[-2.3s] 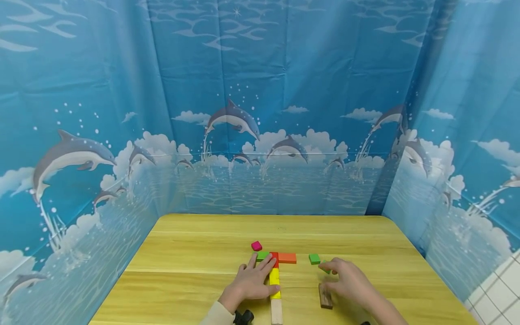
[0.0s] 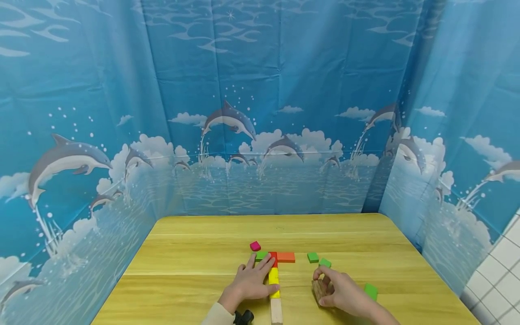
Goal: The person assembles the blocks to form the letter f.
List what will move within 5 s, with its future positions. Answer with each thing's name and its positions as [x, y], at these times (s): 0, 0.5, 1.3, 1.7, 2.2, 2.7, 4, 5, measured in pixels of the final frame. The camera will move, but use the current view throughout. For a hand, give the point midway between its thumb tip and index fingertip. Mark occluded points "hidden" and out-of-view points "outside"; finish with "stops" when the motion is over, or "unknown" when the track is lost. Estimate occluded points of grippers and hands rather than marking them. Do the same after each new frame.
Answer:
dark brown wooden block: [318, 291] [315, 285] [306, 272] [300, 264] [293, 254] [288, 246] [273, 241] [272, 243]
right hand: [324, 291] [321, 285] [311, 270] [305, 262] [298, 254] [294, 245] [279, 239] [278, 242]

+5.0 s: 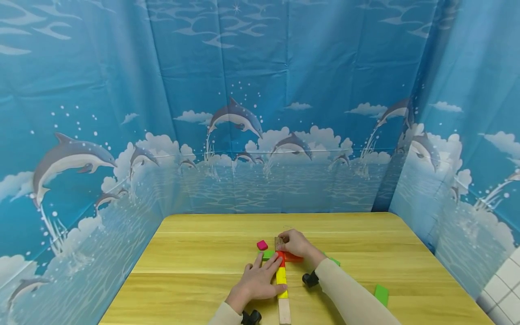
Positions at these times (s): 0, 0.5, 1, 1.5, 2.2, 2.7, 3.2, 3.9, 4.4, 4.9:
right hand: [285, 242] [286, 242] [292, 237] [305, 235] [331, 237] [348, 248] [366, 266] [380, 284] [381, 292] [382, 293]

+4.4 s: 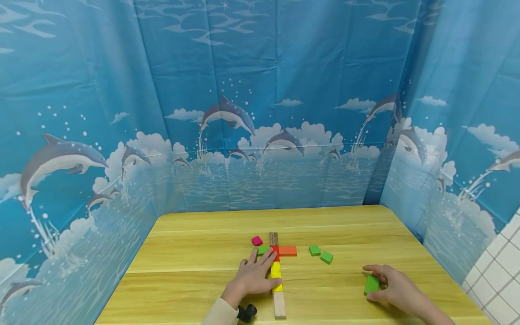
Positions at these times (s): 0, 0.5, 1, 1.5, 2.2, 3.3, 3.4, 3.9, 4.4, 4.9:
long green block: [371, 285] [373, 286] [371, 283] [367, 280] [357, 270] [334, 248] [331, 247] [320, 242] [308, 238] [302, 232]
right hand: [372, 282] [373, 283] [371, 283] [367, 277] [358, 266] [336, 244] [334, 243] [324, 239] [312, 236] [306, 230]

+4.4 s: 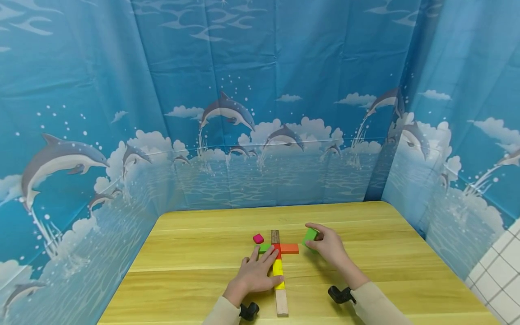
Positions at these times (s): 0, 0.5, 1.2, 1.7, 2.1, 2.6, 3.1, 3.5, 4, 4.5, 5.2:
long green block: [310, 236] [304, 230] [293, 225] [290, 225] [287, 225] [282, 224] stops
right hand: [314, 233] [308, 227] [298, 223] [296, 222] [293, 221] [289, 220] [287, 220] [287, 220] [290, 217] [289, 213] [275, 221]

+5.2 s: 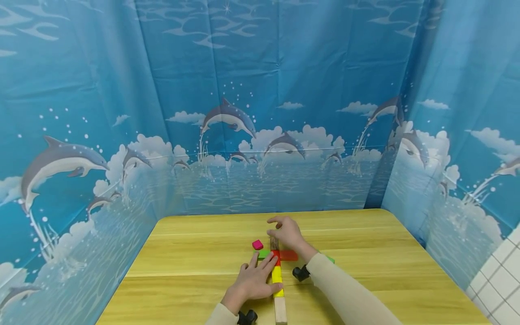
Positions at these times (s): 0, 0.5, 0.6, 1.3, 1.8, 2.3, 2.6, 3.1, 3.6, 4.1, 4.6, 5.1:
small magenta block: [258, 245] [258, 245] [258, 245] [257, 244] [257, 241] [262, 235] [267, 230] [278, 226] [289, 222] [295, 226] stops
right hand: [275, 227] [271, 236] [271, 237] [267, 243] [266, 242] [270, 235] [276, 232] [286, 227] [297, 224] [303, 226] stops

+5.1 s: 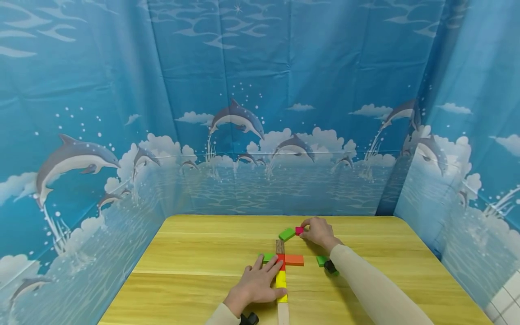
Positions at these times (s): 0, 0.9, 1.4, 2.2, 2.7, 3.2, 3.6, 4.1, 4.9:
small green square block: [322, 261] [322, 261] [322, 261] [322, 261] [323, 260] [322, 259] [319, 256] [317, 248] [314, 241]
right hand: [308, 231] [317, 235] [327, 252] [328, 259] [329, 261] [327, 259] [325, 256] [323, 249] [321, 241]

